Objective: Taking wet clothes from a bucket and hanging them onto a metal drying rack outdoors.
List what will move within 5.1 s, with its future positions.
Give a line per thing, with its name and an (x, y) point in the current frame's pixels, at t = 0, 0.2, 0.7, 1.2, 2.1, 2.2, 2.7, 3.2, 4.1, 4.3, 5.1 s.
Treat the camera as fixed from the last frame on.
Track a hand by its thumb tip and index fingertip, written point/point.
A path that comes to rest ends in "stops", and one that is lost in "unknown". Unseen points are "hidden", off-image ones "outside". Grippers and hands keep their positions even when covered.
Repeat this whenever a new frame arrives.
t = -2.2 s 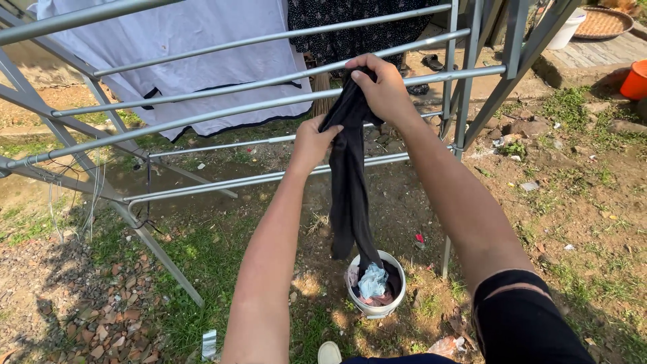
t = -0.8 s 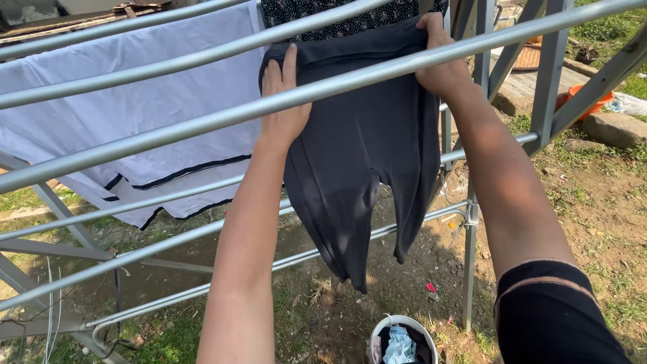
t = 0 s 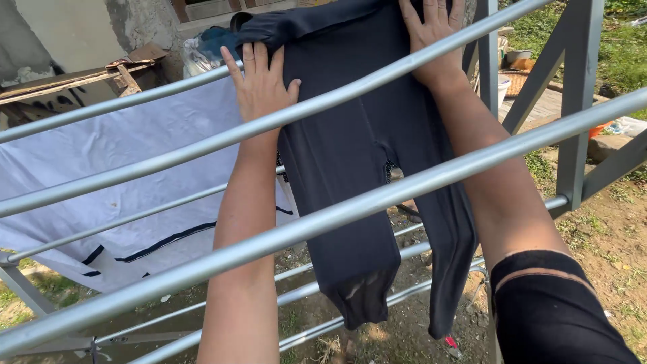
black leggings: (369, 142) (366, 115) (360, 106) (362, 92) (363, 94) (363, 92) (359, 93) (365, 89) (356, 113) (363, 114) (377, 73)
left hand: (298, 81)/(278, 39) (296, 55)/(275, 13) (289, 36)/(278, 53) (286, 49)/(287, 42) (309, 50)/(318, 38) (306, 51)/(311, 40) (305, 31)/(305, 32) (318, 43)/(313, 31) (361, 245)/(367, 220) (364, 246)/(364, 235) (344, 126)/(340, 124)
right hand: (415, 30)/outside (422, 10)/outside outside (403, 13)/outside outside (426, 5)/outside outside (434, 13)/outside (453, 219)/(444, 186) (463, 219)/(455, 207) (430, 80)/(433, 77)

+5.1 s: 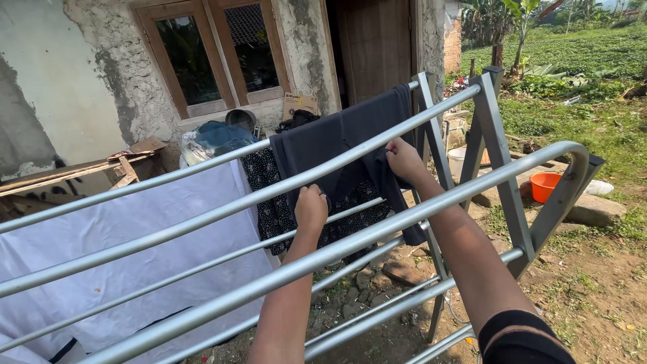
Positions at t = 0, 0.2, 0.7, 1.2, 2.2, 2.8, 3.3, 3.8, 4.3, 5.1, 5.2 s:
black leggings: (344, 152) (342, 146) (333, 179) (328, 171) (340, 180) (341, 181) (345, 225) (341, 294) (341, 294) (341, 294) hidden
left hand: (321, 194)/(317, 193) (321, 195)/(319, 195) (291, 137)/(285, 125) (280, 138)/(279, 140) (291, 149)/(284, 140) (326, 224)/(308, 208) (345, 284)/(327, 269) outside/(367, 336) outside outside outside
right hand: (387, 153)/(389, 151) (371, 178)/(372, 173) (374, 112)/(377, 92) (381, 94)/(381, 95) (376, 113)/(376, 102) (395, 183)/(399, 170) (427, 247)/(427, 230) (481, 335)/(477, 312) outside outside outside

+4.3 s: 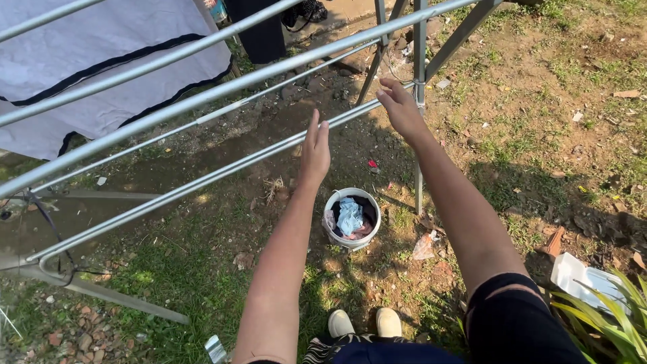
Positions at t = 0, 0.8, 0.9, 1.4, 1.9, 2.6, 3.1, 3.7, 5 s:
navy underwear: hidden hidden hidden hidden hidden hidden (337, 234) (345, 236) (349, 182)
light blue garment: (350, 215) (350, 215) (350, 215) (350, 207) (354, 213) (353, 229) stops
pale lilac patterned garment: (331, 218) (331, 218) (331, 218) (331, 218) (331, 218) (338, 227) (350, 229) (339, 225) (339, 225)
left hand: (325, 125)/(316, 110) (334, 208)/(330, 206) (333, 211)/(329, 209) (331, 227)/(325, 221) (327, 227)/(321, 222) (326, 227)/(321, 221) (331, 230)/(326, 224) (330, 234)/(325, 229) (328, 170)/(329, 167)
right hand: (379, 91)/(380, 81) (367, 201)/(371, 197) (365, 206)/(368, 202) (345, 224)/(339, 214) (339, 220)/(339, 216) (340, 216)/(341, 215) (361, 212)/(360, 212) (351, 232)/(349, 230) (359, 179)/(354, 164)

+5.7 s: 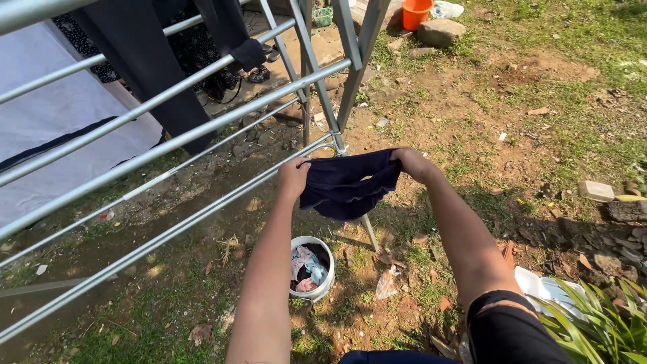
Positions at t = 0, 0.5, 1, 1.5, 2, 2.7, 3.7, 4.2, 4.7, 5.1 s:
navy underwear: (349, 184) (416, 142) (433, 60) (423, 6) outside outside outside stops
left hand: (309, 165)/(307, 162) (395, 125)/(405, 114) (432, 12)/(432, 27) outside outside outside outside (395, 108)/(380, 104) (357, 221)/(346, 223) (346, 247)/(338, 250)
right hand: (390, 158)/(386, 161) (423, 113)/(402, 104) (463, 3)/outside outside outside outside outside (423, 57)/(420, 49) (348, 190)/(342, 192) (338, 219)/(336, 222)

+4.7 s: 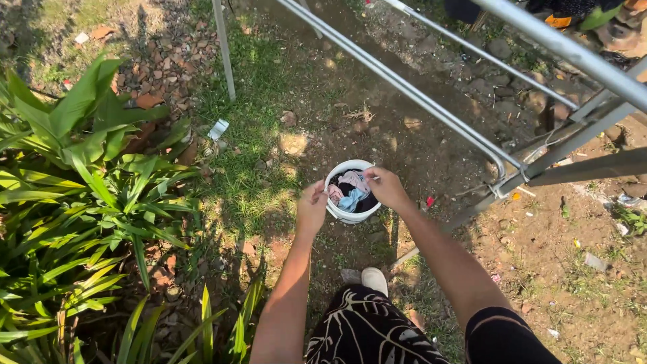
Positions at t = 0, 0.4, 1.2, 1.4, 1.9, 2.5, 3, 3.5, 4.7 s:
pink underwear: (335, 193) (335, 193) (344, 189) (344, 175) (353, 154) (404, 196) (637, 239) outside outside
left hand: (325, 193)/(324, 183) (324, 197)/(322, 190) (328, 198)/(325, 193) (333, 176)/(328, 162) (331, 122)/(335, 126) (410, 178)/(407, 155) outside outside outside
right hand: (368, 180)/(364, 173) (362, 187)/(359, 185) (350, 184)/(345, 181) (350, 168)/(346, 165) (367, 148)/(362, 144) (448, 178)/(427, 171) outside outside unknown

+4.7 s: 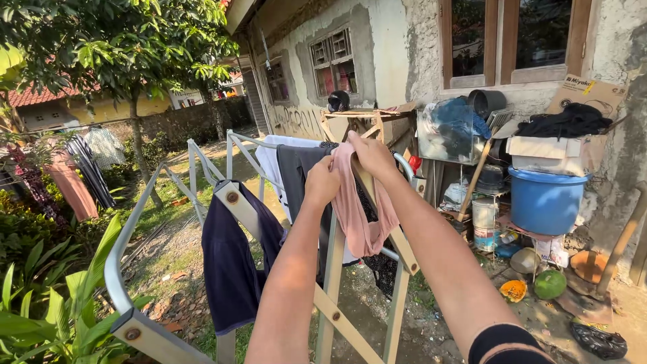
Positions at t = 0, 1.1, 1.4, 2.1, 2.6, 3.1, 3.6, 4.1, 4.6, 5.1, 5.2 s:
pink underwear: (362, 202) (320, 255) (320, 255) hidden hidden hidden hidden hidden hidden hidden hidden
left hand: (333, 168)/(333, 156) outside outside outside outside (134, 356)/(147, 357) (173, 347)/(184, 350) (194, 353)/(202, 357) outside outside outside
right hand: (353, 134)/(356, 145) (80, 297)/(79, 281) outside outside outside outside outside outside outside outside outside

